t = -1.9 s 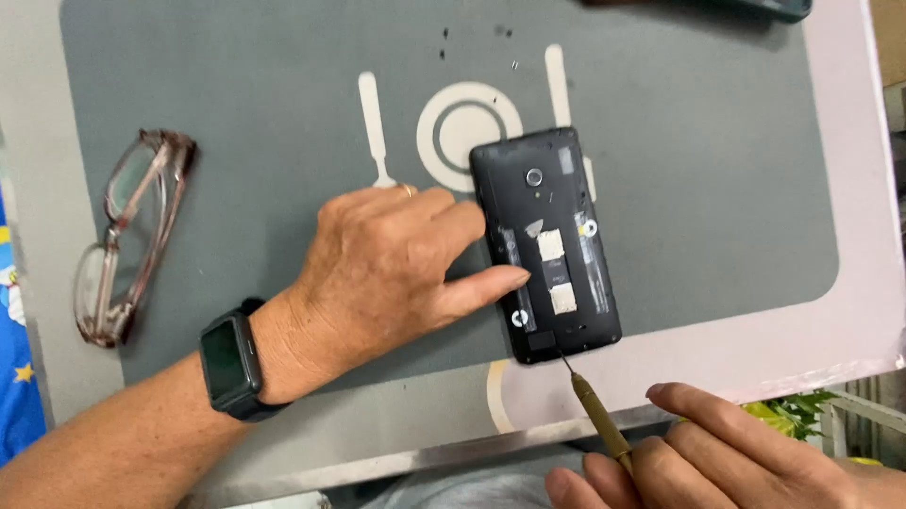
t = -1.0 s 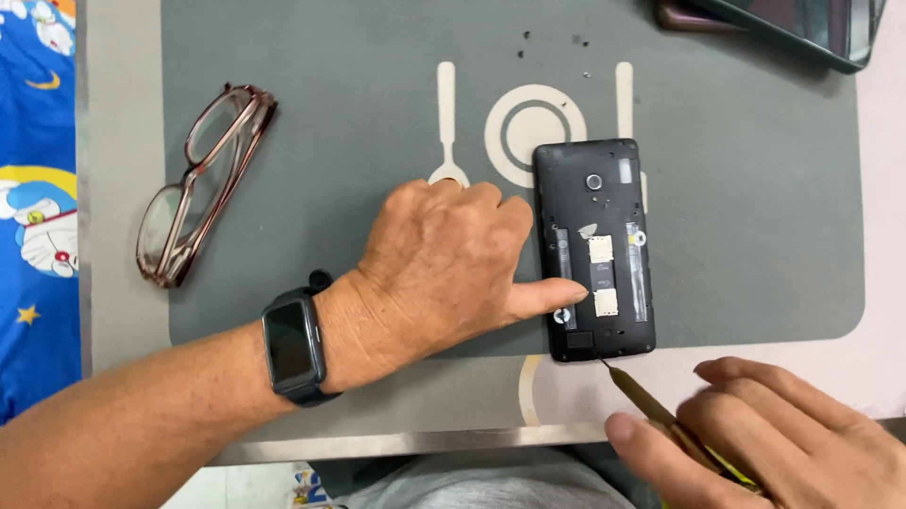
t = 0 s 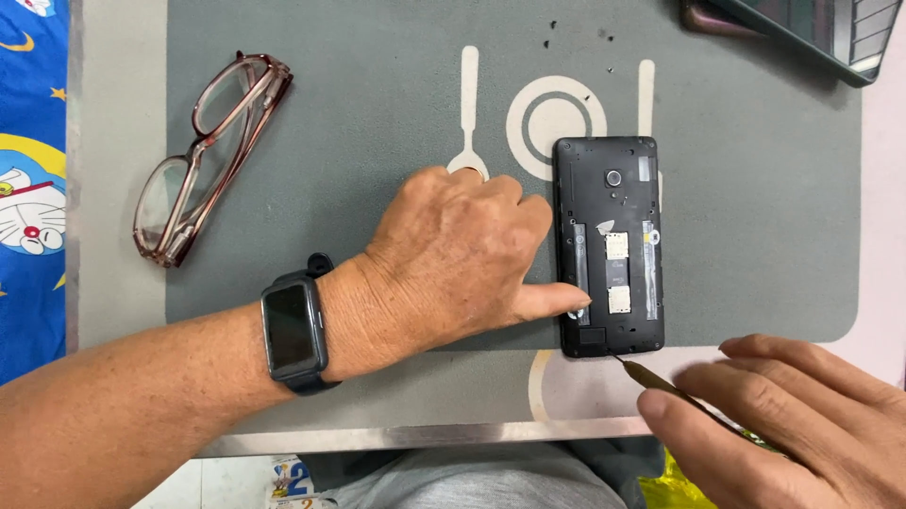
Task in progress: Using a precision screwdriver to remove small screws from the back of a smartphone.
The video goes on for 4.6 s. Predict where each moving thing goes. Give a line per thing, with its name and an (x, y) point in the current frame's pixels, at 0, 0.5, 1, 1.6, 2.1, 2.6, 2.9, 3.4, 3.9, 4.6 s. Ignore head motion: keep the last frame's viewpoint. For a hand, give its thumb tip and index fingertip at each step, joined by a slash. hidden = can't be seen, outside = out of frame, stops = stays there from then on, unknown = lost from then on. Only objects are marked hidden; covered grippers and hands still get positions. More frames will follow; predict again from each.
gold precision screwdriver: (685, 402) (692, 405) (690, 401) (692, 401) (691, 407) (708, 419) (786, 238) (813, 157) (796, 108) (728, 37)
left hand: (582, 303)/(498, 248) (581, 305)/(492, 252) (581, 305)/(487, 255) (580, 302)/(491, 251) (577, 298)/(494, 251) (576, 294)/(489, 249) (573, 281)/(481, 251) (564, 269)/(481, 255) stops
right hand: (666, 432)/(655, 395) (677, 440)/(652, 389) (686, 389)/(653, 365) (672, 399)/(650, 380) (669, 398)/(642, 388) (726, 471)/(651, 406) (798, 273)/(813, 261) (842, 143)/(858, 109) (823, 87)/(844, 56) (748, 8)/outside

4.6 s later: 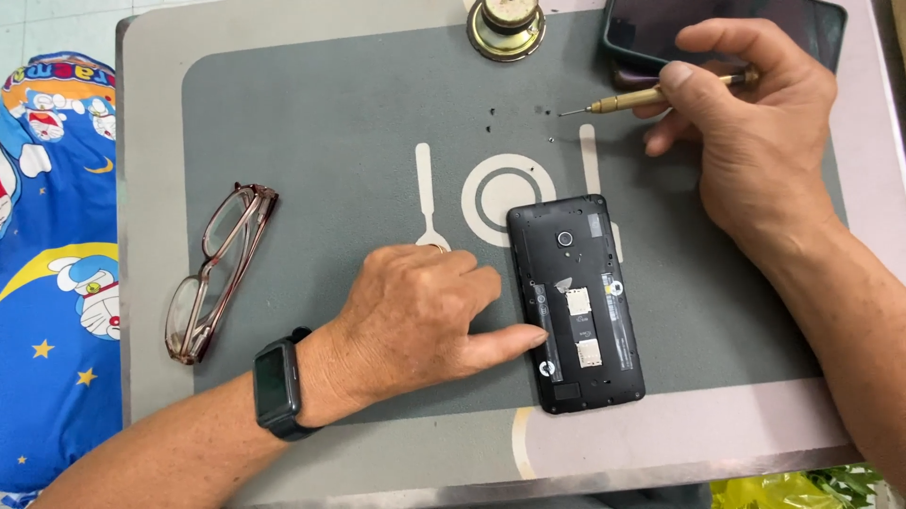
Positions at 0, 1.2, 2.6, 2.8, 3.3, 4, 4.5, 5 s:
gold precision screwdriver: (654, 96) (648, 97) (740, 236) (739, 240) (744, 244) (735, 237) (730, 238) (725, 238)
tiny dark screw: (548, 112) (552, 109) (630, 267) (624, 266) (621, 263) stops
left hand: (539, 327)/(448, 316) (532, 324)/(452, 317) (567, 388)/(561, 333) (568, 393)/(569, 323) (561, 391)/(561, 323) stops
right hand: (664, 71)/(679, 45) (656, 71)/(671, 55) (754, 196)/(761, 190) (753, 196)/(758, 186) (759, 206)/(769, 193) (740, 196)/(751, 188) (734, 199)/(743, 194) (732, 201)/(742, 193)

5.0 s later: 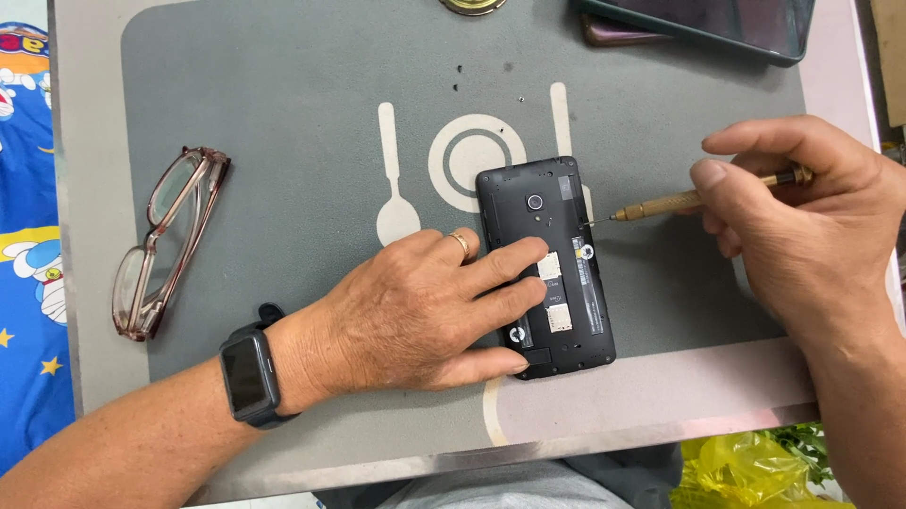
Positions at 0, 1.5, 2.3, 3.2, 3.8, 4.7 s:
gold precision screwdriver: (697, 198) (691, 203) (715, 155) (771, 138) (771, 149) (736, 142)
tiny dark screw: (589, 225) (586, 224) (600, 169) (645, 144) (619, 153) (619, 153)
left hand: (525, 357)/(530, 287) (525, 358)/(529, 287) (539, 312)/(530, 286) (614, 153)/(575, 169) (699, 34)/(665, 52) (500, 261)/(446, 278)
right hand: (704, 159)/(714, 151) (698, 179)/(718, 144) (746, 118)/(740, 101) (809, 103)/(820, 71) (769, 160)/(767, 98) (742, 138)/(774, 97)

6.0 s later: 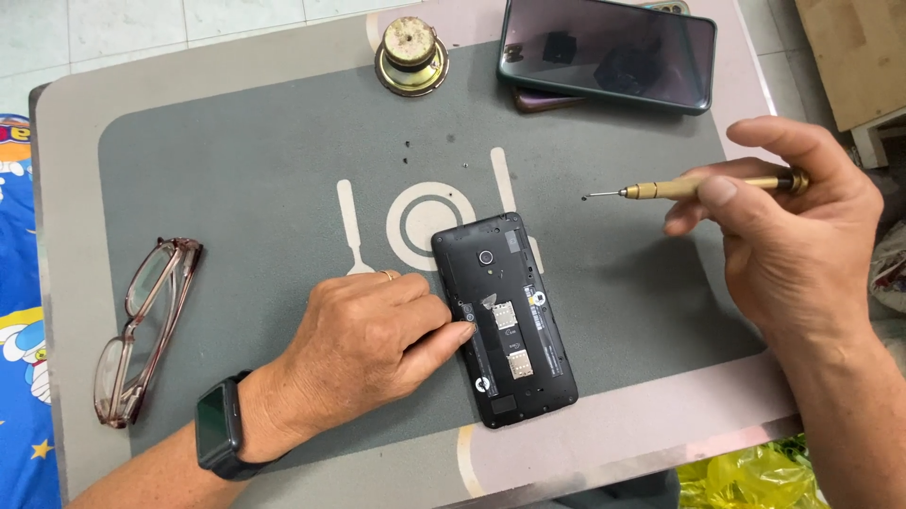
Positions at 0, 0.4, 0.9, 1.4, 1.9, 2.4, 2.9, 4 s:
gold precision screwdriver: (694, 187) (685, 183) (690, 189) (705, 201) (718, 186) (697, 181) (682, 180) (684, 227)
tiny dark screw: (585, 198) (574, 188) (574, 196) (581, 191) (587, 185) (587, 185) (586, 185) (568, 223)
left hand: (467, 319)/(419, 337) (466, 317)/(418, 338) (575, 228)/(561, 211) (573, 202)/(548, 224) (572, 180)/(543, 208) (492, 267)/(459, 298) (462, 286)/(445, 299) (461, 285)/(433, 310)
right hand: (703, 183)/(731, 138) (683, 190)/(720, 131) (682, 199)/(716, 133) (688, 211)/(718, 145) (707, 191)/(736, 132) (692, 174)/(719, 132) (682, 175)/(702, 134) (689, 238)/(729, 192)

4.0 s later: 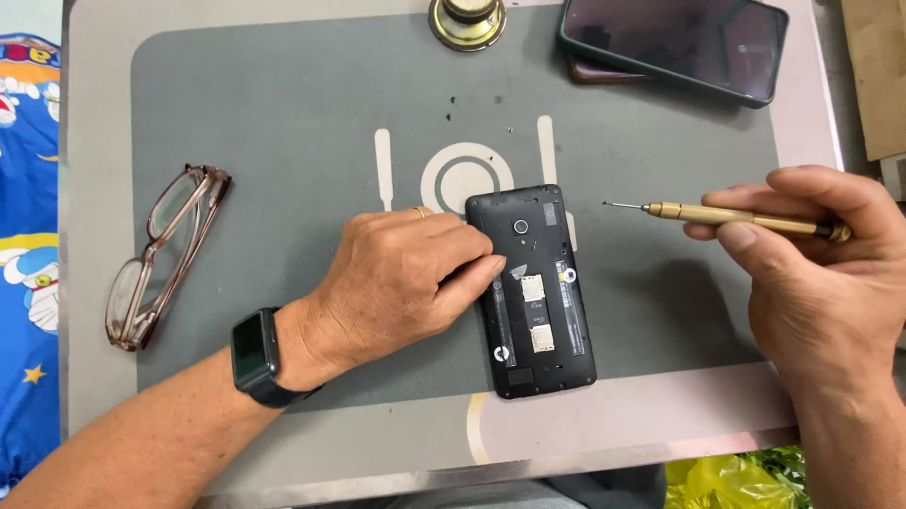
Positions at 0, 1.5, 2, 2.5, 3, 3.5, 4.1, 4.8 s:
gold precision screwdriver: (728, 218) (670, 266) (668, 265) (663, 265) (650, 252) (636, 237) (644, 256) (704, 163)
tiny dark screw: (604, 202) (573, 252) (577, 253) (576, 252) hidden hidden hidden (591, 200)
left hand: (492, 248)/(460, 270) (500, 257)/(465, 268) (501, 256)/(466, 269) (503, 257)/(468, 270) (502, 256)/(470, 267) (505, 260)/(467, 271) (507, 260)/(471, 271) (583, 226)/(546, 225)
right hand: (732, 229)/(783, 185) (701, 263)/(699, 248) (694, 262)/(689, 248) (682, 259)/(675, 245) (615, 257)/(559, 263) (636, 231)/(624, 173) (635, 248)/(648, 201) (706, 139)/(745, 78)

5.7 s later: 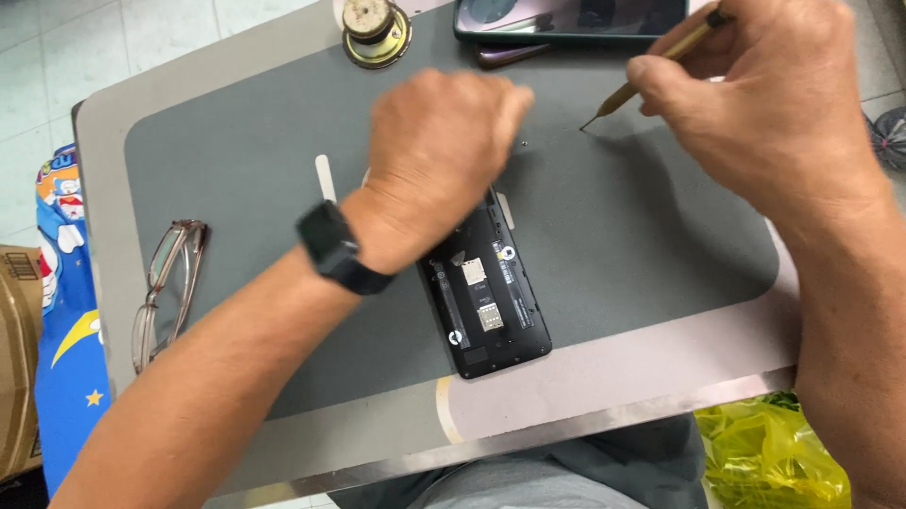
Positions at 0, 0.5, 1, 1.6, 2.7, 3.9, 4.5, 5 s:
gold precision screwdriver: (654, 69) (611, 85) (602, 82) (602, 78) (605, 159) (586, 176) stops
tiny dark screw: (524, 143) (524, 143) (524, 143) (524, 134) (529, 200) (521, 218) stops
left hand: (530, 95)/(492, 120) (411, 246)/(359, 286) (416, 248)/(387, 276) (419, 249)/(389, 275) stops
right hand: (647, 63)/(652, 69) (601, 67)/(615, 8) (593, 63)/(610, 2) (592, 67)/outside (608, 142)/(623, 91) (583, 164)/(595, 112) stops

